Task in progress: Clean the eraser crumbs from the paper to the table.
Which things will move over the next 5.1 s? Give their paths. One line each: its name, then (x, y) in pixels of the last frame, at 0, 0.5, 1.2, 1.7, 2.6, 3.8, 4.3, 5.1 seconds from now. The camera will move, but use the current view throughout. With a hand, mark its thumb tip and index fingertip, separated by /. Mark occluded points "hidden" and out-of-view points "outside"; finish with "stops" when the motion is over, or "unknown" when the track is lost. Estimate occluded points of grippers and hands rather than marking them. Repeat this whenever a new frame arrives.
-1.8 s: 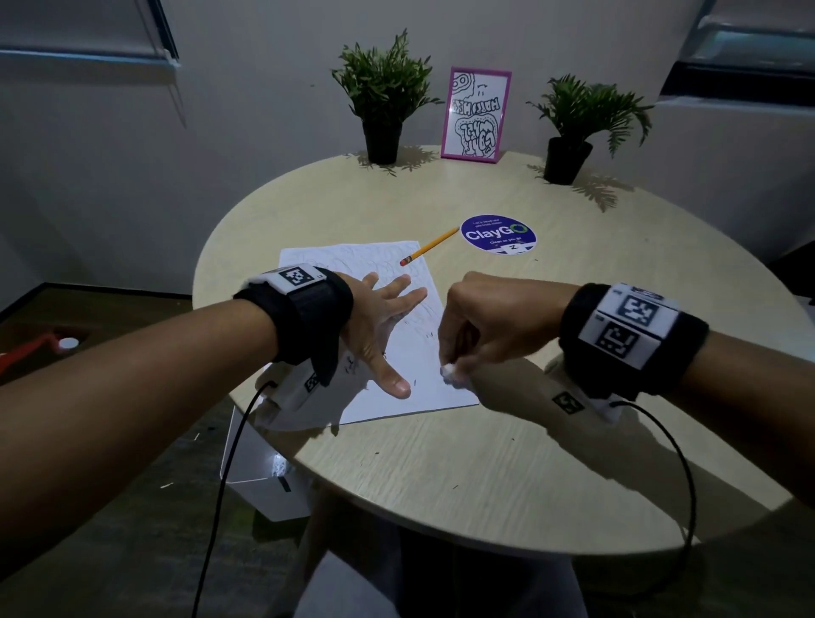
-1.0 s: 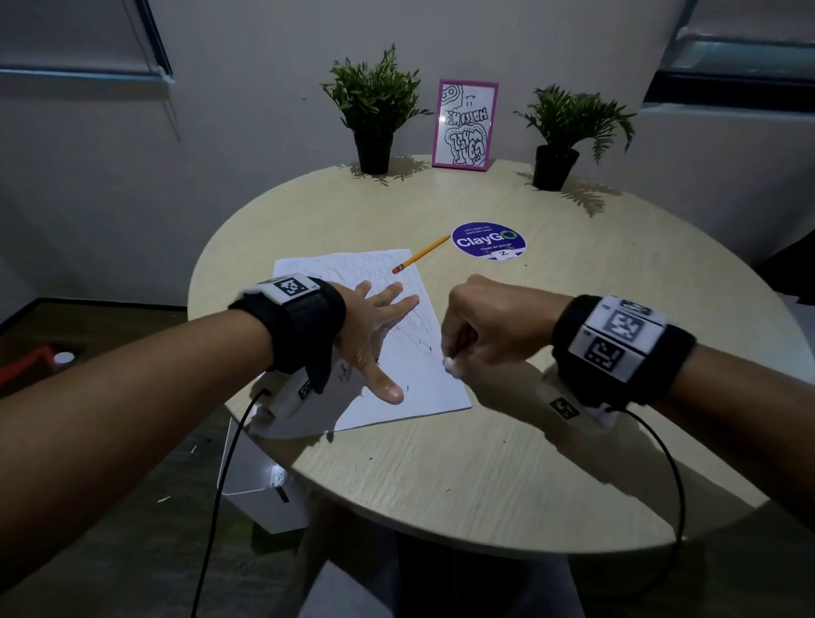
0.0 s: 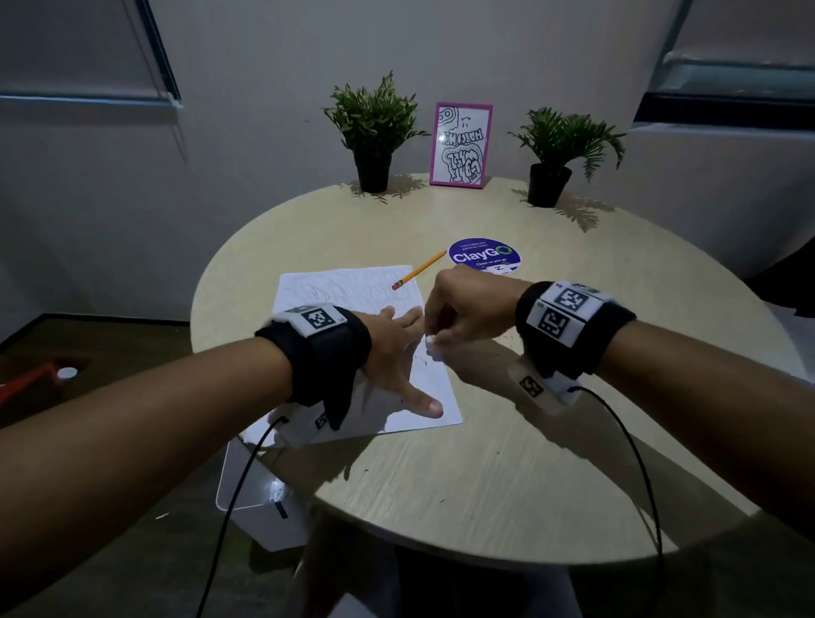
small white eraser: (430, 342) (425, 352) (439, 391) (434, 378) (421, 349) (412, 351) (417, 338) (429, 361)
left hand: (438, 413)/(432, 320) (438, 417)/(434, 319) (439, 419)/(427, 316) (441, 420)/(423, 313) (408, 395)/(427, 330) (405, 392)/(427, 328) (435, 381)/(429, 307) (430, 392)/(420, 304)
right hand: (428, 346)/(430, 344) (423, 355)/(423, 352) (436, 392)/(441, 391) (431, 382)/(434, 379) (419, 350)/(426, 351) (413, 352)/(415, 348) (419, 332)/(420, 338) (429, 361)/(426, 362)

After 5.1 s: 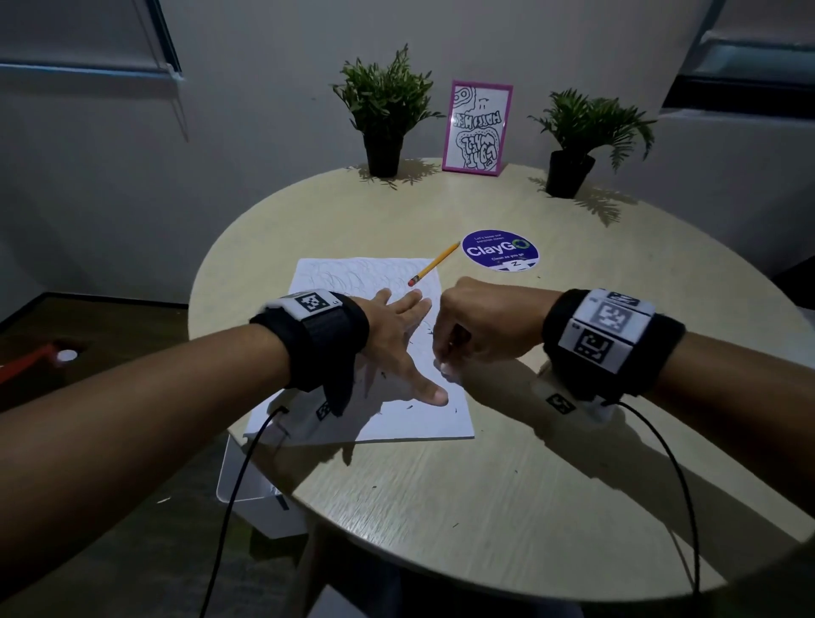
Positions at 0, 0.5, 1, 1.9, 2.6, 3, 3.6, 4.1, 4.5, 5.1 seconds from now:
small white eraser: (442, 366) (415, 344) (411, 340) (410, 341) (410, 342) (410, 346) (410, 353) (414, 360) (418, 367) (424, 376)
left hand: (442, 400)/(432, 302) (443, 398)/(432, 318) (442, 398)/(435, 315) (442, 399)/(429, 336) (388, 387)/(423, 332) (389, 387)/(412, 331) (389, 387)/(422, 327) (390, 388)/(415, 331) (389, 389)/(414, 328) (388, 389)/(418, 312)
right hand: (442, 366)/(438, 366) (425, 342)/(416, 347) (421, 336)/(408, 339) (414, 344)/(405, 343) (420, 338)/(414, 345) (413, 340)/(401, 345) (420, 352)/(412, 355) (424, 353)/(417, 361) (411, 341)/(404, 342) (429, 378)/(427, 375)

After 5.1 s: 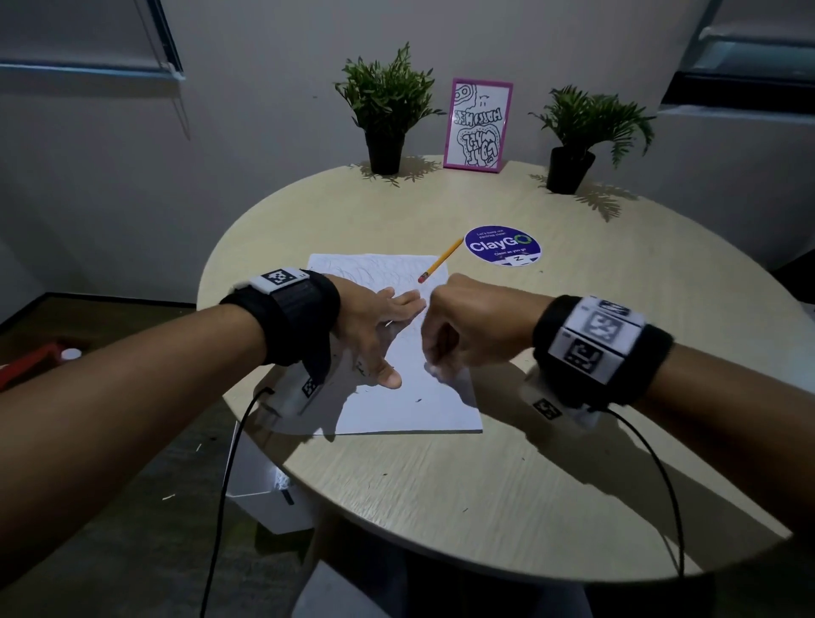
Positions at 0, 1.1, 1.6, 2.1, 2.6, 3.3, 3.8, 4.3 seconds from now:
small white eraser: (430, 368) (422, 335) (431, 340) (433, 348) (427, 375) (439, 341) (458, 385) (446, 344)
white sheet of paper with pencil marks: (372, 342) (372, 342) (372, 342) (372, 342) (372, 342) (372, 342) (372, 342) (367, 363)
left hand: (395, 381)/(423, 306) (394, 385)/(433, 314) (421, 387)/(446, 311) (420, 388)/(439, 316) (418, 388)/(434, 317) (420, 385)/(434, 302) (420, 385)/(431, 300) (440, 373)/(431, 316)
right hand: (435, 370)/(434, 368) (427, 333)/(417, 334) (428, 337)/(434, 333) (429, 344)/(433, 338) (424, 365)/(425, 361) (434, 341)/(438, 336) (457, 382)/(467, 375) (448, 340)/(453, 336)

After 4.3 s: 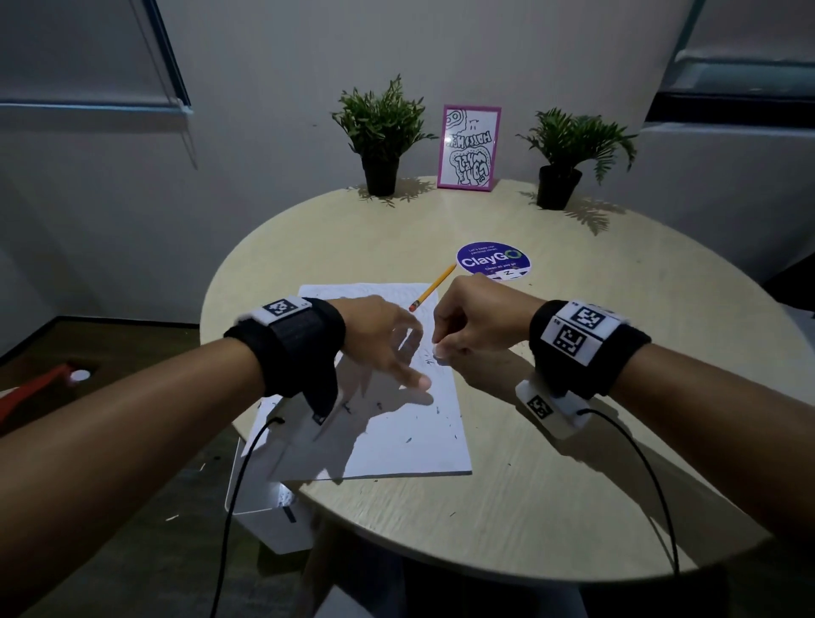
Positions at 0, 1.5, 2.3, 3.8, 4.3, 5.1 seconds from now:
small white eraser: (437, 356) (442, 384) (440, 355) (454, 396) (437, 356) (440, 380)
left hand: (430, 383)/(422, 329) (447, 401)/(449, 335) (448, 402)/(451, 325) (441, 411)/(447, 319) (441, 410)/(440, 316) (441, 409)/(437, 315)
right hand: (438, 352)/(443, 348) (443, 379)/(454, 374) (436, 356)/(450, 352) (451, 395)/(466, 388) (434, 353)/(450, 351) (437, 379)/(451, 371)

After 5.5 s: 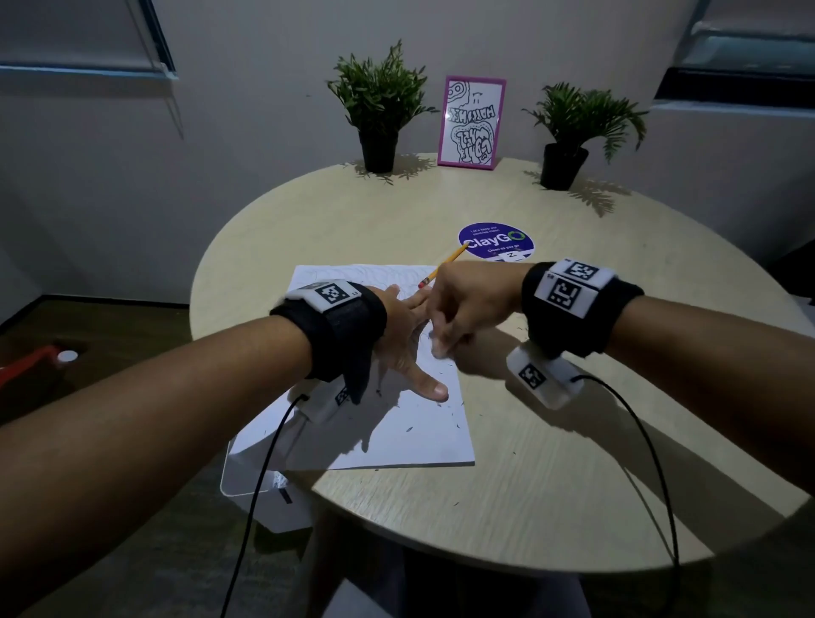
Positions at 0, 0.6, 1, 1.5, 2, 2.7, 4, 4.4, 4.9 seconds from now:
small white eraser: (437, 353) (435, 364) (432, 349) (431, 330) (434, 361) (428, 363) (428, 329) (428, 335) (428, 357)
left hand: (445, 396)/(443, 301) (443, 395)/(444, 321) (446, 394)/(448, 311) (444, 395)/(444, 304) (444, 396)/(446, 311) (447, 392)/(445, 337) (414, 380)/(432, 306) (414, 378)/(429, 308) (415, 379)/(430, 313)
right hand: (435, 351)/(448, 343) (435, 362)/(448, 353) (430, 347)/(444, 337) (430, 329)/(443, 323) (432, 357)/(447, 347) (425, 361)/(441, 353) (425, 325)/(443, 318) (425, 331)/(442, 325) (428, 355)/(444, 350)

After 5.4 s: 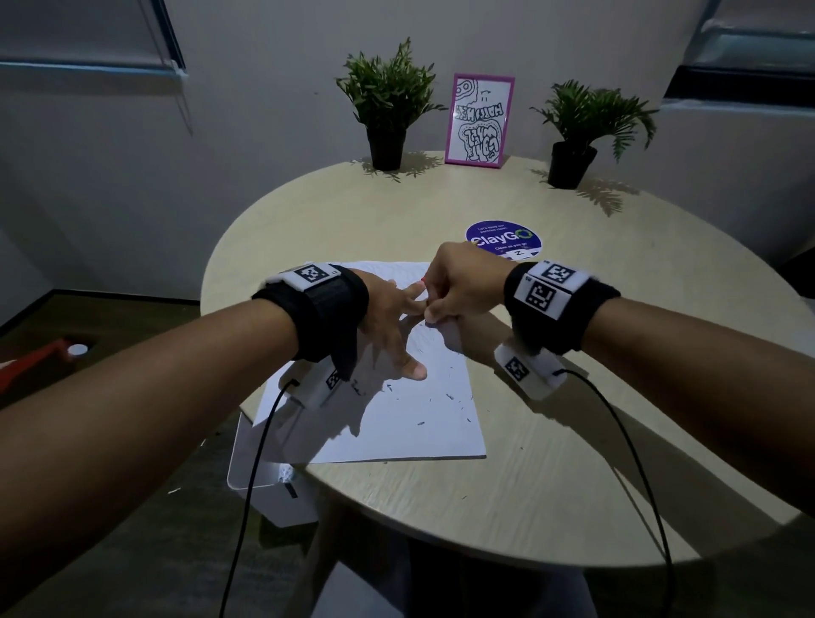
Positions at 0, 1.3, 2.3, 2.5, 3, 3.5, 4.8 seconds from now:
small white eraser: (429, 321) (433, 366) (428, 353) (425, 324) (421, 330) (415, 353) (426, 316)
left hand: (423, 374)/(437, 308) (424, 374)/(433, 303) (423, 373)/(436, 306) (425, 374)/(434, 302) (423, 372)/(430, 314) (425, 377)/(426, 324) (426, 384)/(442, 287)
right hand: (427, 319)/(439, 314) (431, 360)/(447, 349) (426, 349)/(441, 341) (422, 321)/(438, 316) (422, 334)/(424, 330) (413, 348)/(425, 345) (423, 317)/(442, 315)

